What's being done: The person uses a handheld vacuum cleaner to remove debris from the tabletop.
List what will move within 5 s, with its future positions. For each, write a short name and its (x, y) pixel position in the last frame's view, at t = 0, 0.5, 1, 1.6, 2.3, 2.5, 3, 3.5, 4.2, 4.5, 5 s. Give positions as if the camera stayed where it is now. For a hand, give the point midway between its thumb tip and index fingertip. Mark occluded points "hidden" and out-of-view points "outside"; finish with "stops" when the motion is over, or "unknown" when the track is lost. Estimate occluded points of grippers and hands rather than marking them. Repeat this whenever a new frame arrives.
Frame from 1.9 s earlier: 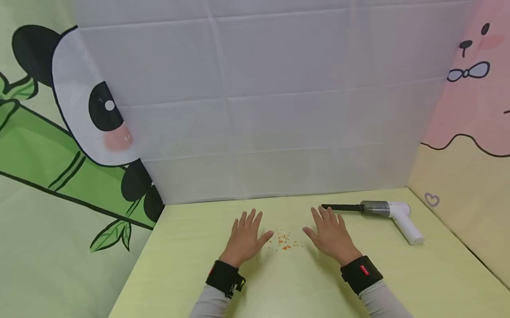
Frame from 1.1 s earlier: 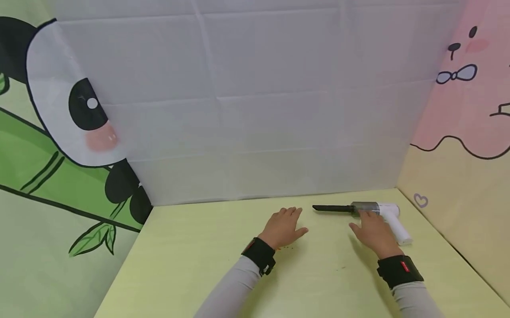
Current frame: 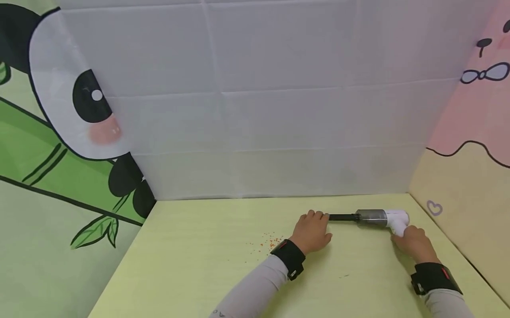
white handheld vacuum cleaner with black nozzle: (379, 217) (386, 241) (390, 254) (391, 257) (376, 254) (370, 251) (363, 249) (359, 240) (357, 242) (357, 243) (358, 248)
left hand: (321, 224) (328, 242) (336, 256) (335, 262) (323, 258) (319, 256) (314, 253) (313, 245) (311, 246) (310, 248) (310, 254)
right hand: (392, 237) (403, 263) (410, 274) (413, 278) (396, 275) (388, 272) (382, 269) (378, 259) (375, 261) (375, 263) (377, 270)

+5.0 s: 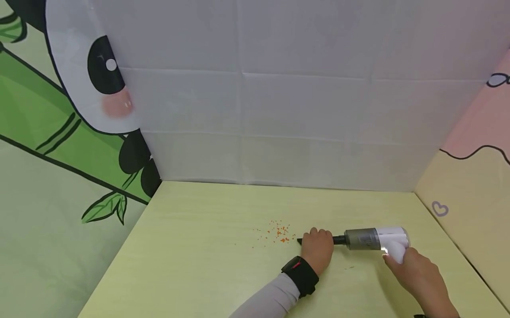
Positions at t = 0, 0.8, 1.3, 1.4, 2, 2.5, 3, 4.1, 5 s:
white handheld vacuum cleaner with black nozzle: (371, 238) (374, 242) (370, 235) (369, 234) (364, 233) (364, 235) (363, 237) (362, 235) (362, 231)
right hand: (385, 259) (387, 263) (384, 255) (383, 254) (378, 253) (377, 255) (377, 257) (375, 255) (375, 250)

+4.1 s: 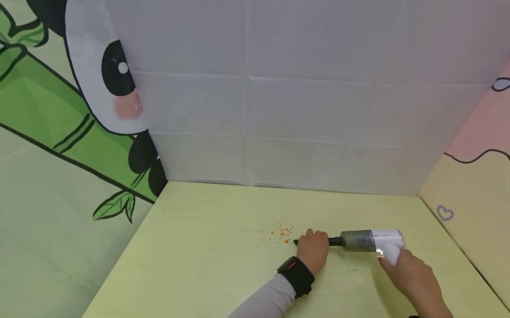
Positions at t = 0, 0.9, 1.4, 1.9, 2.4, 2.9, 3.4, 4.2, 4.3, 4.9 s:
white handheld vacuum cleaner with black nozzle: (367, 241) (367, 237) (366, 235) (367, 234) (367, 236) (366, 239) (366, 238) (364, 222) stops
left hand: (314, 243) (315, 240) (315, 238) (316, 236) (316, 238) (316, 239) (316, 239) (317, 227) stops

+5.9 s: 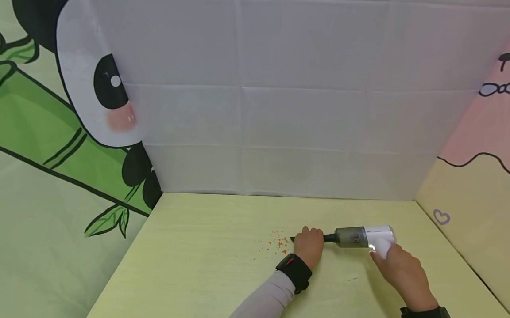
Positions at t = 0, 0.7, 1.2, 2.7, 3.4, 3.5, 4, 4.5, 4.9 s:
white handheld vacuum cleaner with black nozzle: (359, 237) (359, 251) (360, 254) (360, 245) (359, 249) (359, 249) stops
left hand: (310, 240) (307, 252) (308, 255) (309, 248) (308, 250) (308, 249) (308, 250) (308, 252) (307, 256)
right hand: (373, 256) (374, 273) (375, 276) (374, 266) (373, 271) stops

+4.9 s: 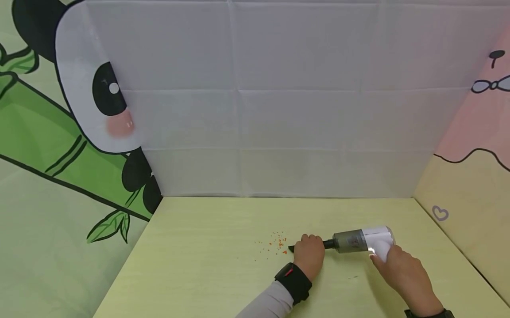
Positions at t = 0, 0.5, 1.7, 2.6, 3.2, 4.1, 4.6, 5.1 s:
white handheld vacuum cleaner with black nozzle: (357, 240) (356, 241) (356, 231) (353, 226) (352, 230) (349, 229) (350, 228) (346, 225)
left hand: (308, 248) (308, 248) (310, 238) (308, 233) (306, 235) (304, 235) (305, 232) (302, 230)
right hand: (373, 257) (373, 259) (372, 247) (368, 241) (366, 246) (364, 245) (364, 244) (361, 241)

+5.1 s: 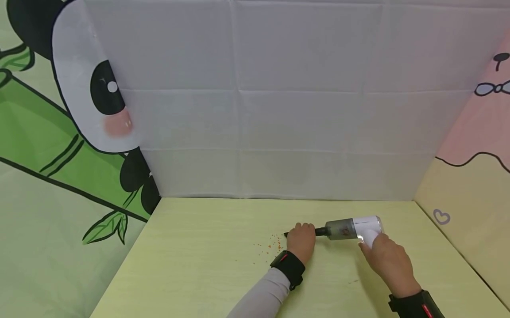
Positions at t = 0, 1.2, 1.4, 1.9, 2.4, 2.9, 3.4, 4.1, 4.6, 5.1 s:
white handheld vacuum cleaner with black nozzle: (347, 229) (347, 239) (347, 239) (350, 241) (351, 244) (351, 246) (352, 253) (349, 256) (350, 251) (352, 249)
left hand: (302, 233) (299, 242) (300, 243) (302, 245) (302, 249) (302, 250) (302, 257) (299, 261) (301, 258) (303, 257)
right hand: (362, 246) (361, 256) (362, 257) (364, 259) (366, 263) (366, 266) (368, 274) (366, 278) (367, 270) (369, 268)

